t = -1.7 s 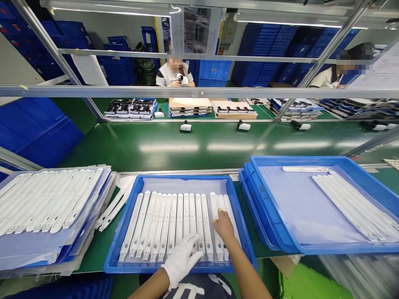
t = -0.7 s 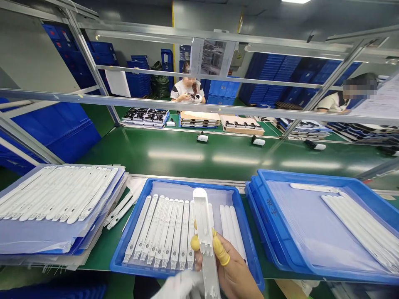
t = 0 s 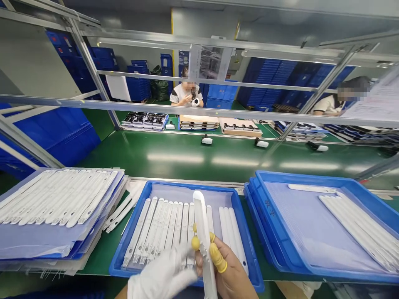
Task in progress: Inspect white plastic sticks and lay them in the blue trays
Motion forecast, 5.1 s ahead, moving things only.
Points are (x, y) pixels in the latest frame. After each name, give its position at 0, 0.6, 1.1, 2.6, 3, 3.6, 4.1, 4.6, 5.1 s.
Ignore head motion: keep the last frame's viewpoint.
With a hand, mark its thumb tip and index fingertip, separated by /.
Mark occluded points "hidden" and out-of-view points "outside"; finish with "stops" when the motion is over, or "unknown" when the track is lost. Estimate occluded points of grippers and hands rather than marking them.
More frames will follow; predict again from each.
white plastic stick: (204, 247) (214, 231) (209, 233) (224, 250) (220, 244) (216, 243) stops
white plastic stick: (225, 234) (225, 234) (225, 234) (225, 234) (225, 234) (225, 234) (227, 239) (222, 218) hidden
left hand: (196, 262)/(202, 240) outside/(220, 278) (209, 286)/(217, 287) (215, 298)/(217, 292) unknown
right hand: (210, 241)/(192, 234) (213, 194)/(207, 184) (213, 194)/(210, 185) (242, 206)/(214, 224) (226, 210)/(211, 218) (212, 224)/(214, 222) (217, 229)/(220, 224) (220, 219)/(218, 208) (215, 211)/(212, 205)

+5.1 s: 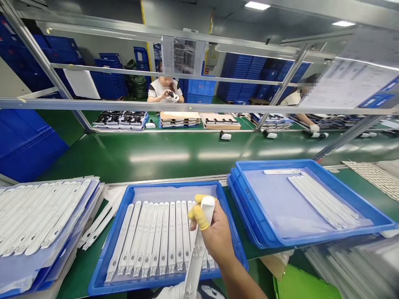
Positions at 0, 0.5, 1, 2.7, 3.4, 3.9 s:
white plastic stick: (198, 249) (191, 244) (193, 231) (198, 223) (211, 232) (211, 232)
right hand: (193, 205)/(192, 199) (204, 200)/(177, 206) (193, 188)/(188, 185) (198, 216)/(191, 211) (209, 221)/(211, 217) (215, 220)/(215, 215)

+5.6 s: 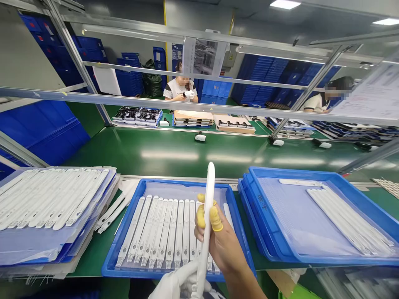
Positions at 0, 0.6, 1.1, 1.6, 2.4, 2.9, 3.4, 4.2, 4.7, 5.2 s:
white plastic stick: (206, 231) (209, 230) (214, 226) (236, 217) (231, 231) (232, 230) (224, 227) stops
white plastic stick: (231, 228) (231, 228) (231, 228) (231, 228) (231, 228) (231, 228) (232, 231) (211, 221) hidden (213, 256)
left hand: (203, 297)/(209, 262) (211, 281)/(211, 283) (202, 273)/(213, 281) (210, 272)/(211, 257) (216, 264)/(218, 245) (227, 269)/(230, 253) (210, 268)/(214, 250) (211, 275)/(215, 284) unknown
right hand: (212, 203)/(197, 198) (209, 185)/(204, 183) (217, 190)/(212, 179) (226, 215)/(212, 211) (218, 216)/(219, 215) (220, 223)/(223, 218) (220, 215)/(224, 212) (213, 212)/(205, 205) (217, 220)/(188, 218) (216, 204)/(203, 201)

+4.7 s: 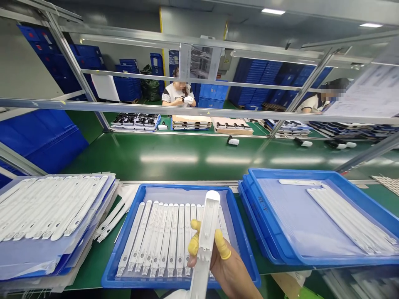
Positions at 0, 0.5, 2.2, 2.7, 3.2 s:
white plastic stick: (205, 248) (209, 251) (219, 255) (198, 247) (195, 247)
right hand: (217, 225)/(188, 223) (215, 209)/(202, 205) (235, 198)/(204, 229) (203, 234)/(191, 219) (203, 234)/(189, 226)

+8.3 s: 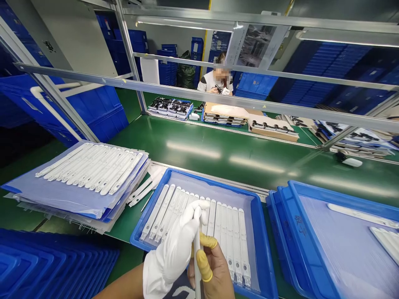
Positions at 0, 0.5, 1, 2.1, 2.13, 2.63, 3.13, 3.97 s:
white plastic stick: (198, 257) (206, 255) (227, 208) (227, 196) (227, 197) (229, 198) stops
right hand: (197, 244)/(191, 239) (212, 232)/(199, 232) (240, 171)/(232, 178) (241, 174)/(236, 174) (241, 174)/(236, 174) (245, 177)/(238, 177) (249, 180)/(240, 178) (248, 180)/(237, 181)

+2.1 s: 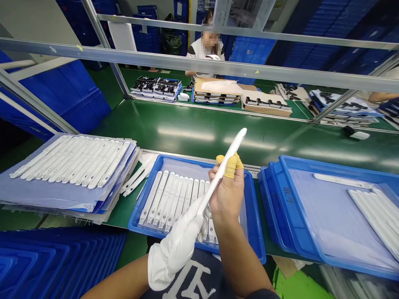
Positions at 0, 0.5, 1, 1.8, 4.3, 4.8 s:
white plastic stick: (218, 177) (220, 178) (221, 179) (219, 180) (220, 197) (213, 197)
left hand: (203, 214)/(211, 202) (201, 217)/(206, 207) (201, 218)/(205, 206) (203, 219)/(208, 207) (203, 230)/(205, 216) unknown
right hand: (232, 152)/(228, 153) (235, 155)/(229, 156) (240, 157)/(231, 156) (239, 158)/(228, 160) (237, 164)/(234, 169) (226, 172)/(224, 169)

